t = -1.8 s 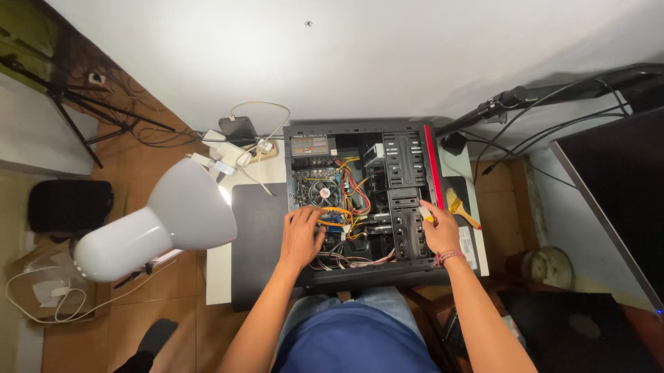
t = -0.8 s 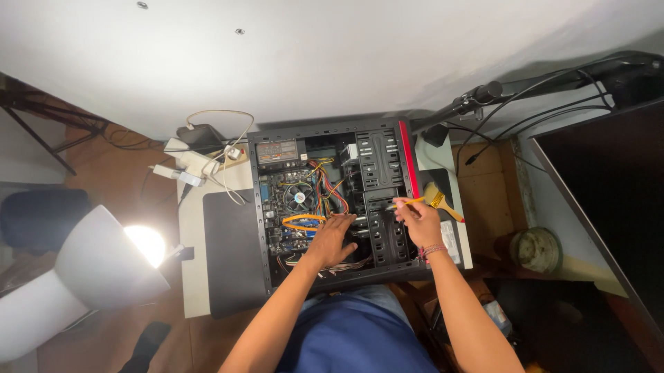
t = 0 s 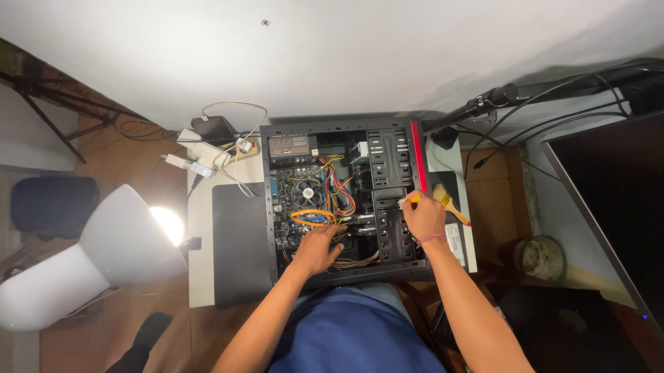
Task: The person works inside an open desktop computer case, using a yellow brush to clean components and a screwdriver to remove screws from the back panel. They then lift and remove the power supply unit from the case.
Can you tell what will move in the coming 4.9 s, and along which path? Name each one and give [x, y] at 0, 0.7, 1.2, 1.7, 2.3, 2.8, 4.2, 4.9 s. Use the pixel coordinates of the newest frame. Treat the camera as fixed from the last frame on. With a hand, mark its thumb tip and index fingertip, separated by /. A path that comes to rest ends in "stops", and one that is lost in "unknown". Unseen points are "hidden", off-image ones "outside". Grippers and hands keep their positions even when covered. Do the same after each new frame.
small yellow brush: [412, 199] [404, 212] [401, 223] [403, 235] [404, 235] [416, 236] [408, 202] [376, 218]
left hand: [341, 246]/[343, 227] [343, 256]/[345, 242] [343, 256]/[345, 244] [354, 259]/[358, 246] [367, 261]/[370, 250] [367, 260]/[370, 250] [365, 257]/[367, 246] [353, 244]/[353, 234]
right hand: [404, 202]/[405, 201] [401, 213]/[400, 210] [396, 225]/[394, 224] [399, 238]/[398, 239] [400, 236]/[399, 234] [409, 241]/[411, 240] [403, 203]/[401, 199] [374, 217]/[375, 217]

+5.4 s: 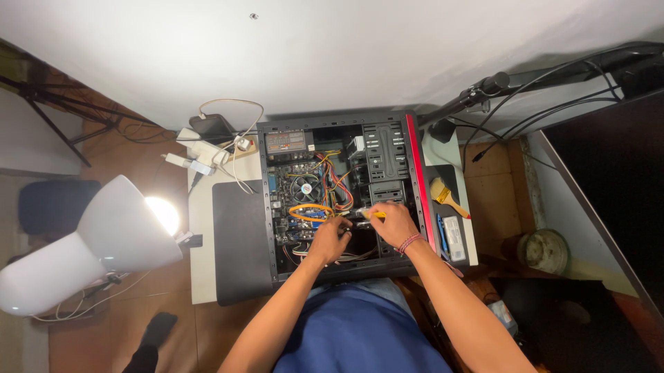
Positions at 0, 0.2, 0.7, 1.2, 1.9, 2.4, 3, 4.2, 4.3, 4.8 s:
small yellow brush: [375, 213] [371, 213] [354, 213] [346, 218] [342, 223] [344, 228] [350, 229] [370, 241] [366, 240] [350, 234]
left hand: [349, 234]/[348, 224] [349, 231]/[346, 214] [358, 211]/[346, 211] [338, 223]/[341, 217] [332, 224]/[336, 219] [332, 231]/[336, 226] [345, 233]/[343, 222] [328, 244]/[332, 237] [324, 242]/[329, 237] [321, 239]/[323, 234]
right hand: [369, 215]/[371, 214] [368, 214]/[368, 211] [354, 222]/[357, 217] [371, 217]/[367, 204] [372, 222]/[370, 211] [374, 223]/[372, 213] [355, 239]/[344, 222] [362, 245]/[362, 241] [359, 243]/[361, 238] [351, 236]/[347, 229]

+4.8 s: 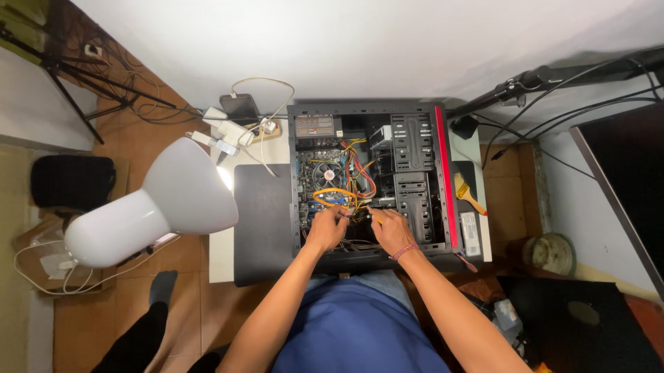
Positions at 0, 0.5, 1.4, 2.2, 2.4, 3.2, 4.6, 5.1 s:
small yellow brush: [373, 216] [370, 212] [370, 204] [372, 192] [377, 191] [401, 191] [439, 200] [453, 213]
left hand: [345, 218]/[346, 215] [337, 206]/[347, 212] [350, 213]/[351, 211] [351, 222]/[347, 212] [351, 222]/[349, 213] [360, 208]/[357, 208] [372, 238]/[368, 229] [380, 228]/[376, 218]
right hand: [374, 217]/[370, 210] [367, 213]/[364, 211] [370, 204]/[368, 202] [368, 197]/[368, 199] [375, 194]/[378, 196] [398, 193]/[394, 193] [442, 203]/[439, 199] [455, 190]/[453, 183]

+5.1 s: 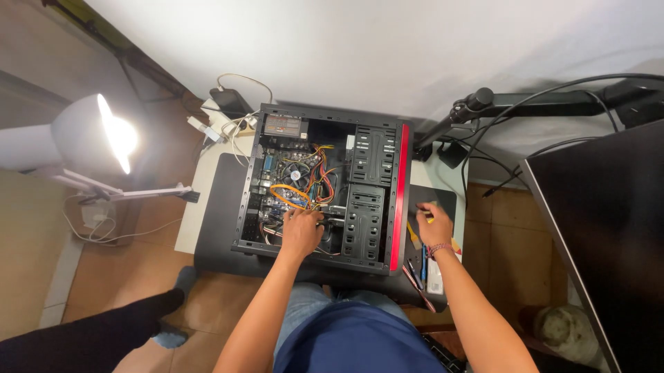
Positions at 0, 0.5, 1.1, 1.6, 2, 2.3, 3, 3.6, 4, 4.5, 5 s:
left hand: [321, 228]/[320, 218] [307, 216]/[312, 214] [277, 169]/[278, 167] [272, 135]/[265, 121] [264, 129]/[260, 123] [262, 134]/[259, 120] [261, 164]/[257, 148] [257, 172]/[256, 152] [251, 171]/[256, 151] [250, 174]/[256, 154] [251, 173]/[257, 162]
right hand: [418, 212]/[419, 205] [355, 208]/[355, 205] [327, 212]/[330, 212] [328, 211]/[331, 212] [341, 191]/[342, 190] [385, 175]/[401, 149] [393, 193]/[416, 180] [380, 192]/[404, 161] [382, 195]/[404, 164] [404, 191]/[410, 188] [432, 244]/[429, 242]

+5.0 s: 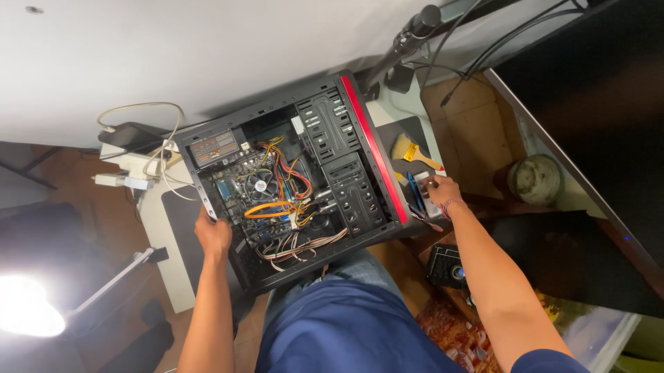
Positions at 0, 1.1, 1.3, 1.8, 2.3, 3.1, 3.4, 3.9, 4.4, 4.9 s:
black computer case with red trim: [292, 184] [302, 187] [304, 187] [300, 190] [274, 205] [289, 187] [294, 189] [298, 190] [297, 192] [273, 199]
blue screwdriver: [415, 191] [415, 191] [415, 191] [406, 194] [300, 209] [200, 214] hidden hidden hidden [141, 232]
left hand: [220, 219]/[218, 201] [221, 224]/[210, 206] [222, 223]/[208, 203] [226, 222]/[204, 202] [215, 227]/[183, 207] [197, 198]/[205, 190] [217, 207]/[218, 202] [219, 202]/[229, 201] [218, 200]/[240, 203] [203, 202]/[218, 211]
right hand: [427, 185]/[423, 183] [410, 199]/[408, 195] [412, 192]/[408, 186] [421, 168]/[424, 165] [342, 169]/[341, 160] [230, 206]/[237, 203] [198, 216]/[214, 200] [203, 212]/[210, 203] [204, 214]/[209, 204] [195, 219]/[199, 206]

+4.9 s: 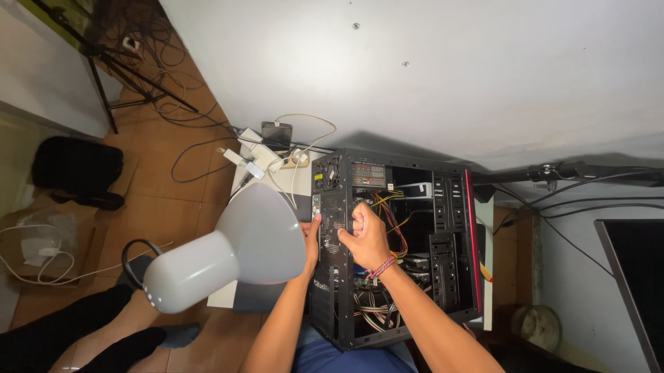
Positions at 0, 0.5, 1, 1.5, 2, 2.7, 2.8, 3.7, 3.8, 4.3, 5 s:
black computer case with red trim: [394, 246] [387, 244] [392, 251] [393, 253] [398, 257] [397, 257] [397, 257] [397, 259] [395, 260] [395, 260] [405, 264]
blue screwdriver: [362, 228] [377, 230] [382, 242] [391, 236] [409, 228] hidden hidden hidden [419, 224] [426, 236] hidden
left hand: [317, 215]/[315, 227] [319, 204]/[308, 205] [328, 184]/[315, 189] [333, 188]/[321, 183] [352, 190]/[328, 185] [355, 188]/[329, 187] [352, 189]/[326, 187] [353, 188]/[331, 184] [352, 189]/[337, 182] [357, 203]/[326, 183] [357, 205]/[330, 188]
right hand: [341, 231]/[359, 223] [351, 239]/[373, 229] [355, 247]/[378, 237] [360, 248]/[384, 234] [395, 187]/[408, 172] [386, 192]/[406, 166] [385, 191]/[407, 164] [393, 190]/[412, 172] [414, 186]/[421, 179] [431, 200]/[428, 190] [381, 253]/[392, 245]

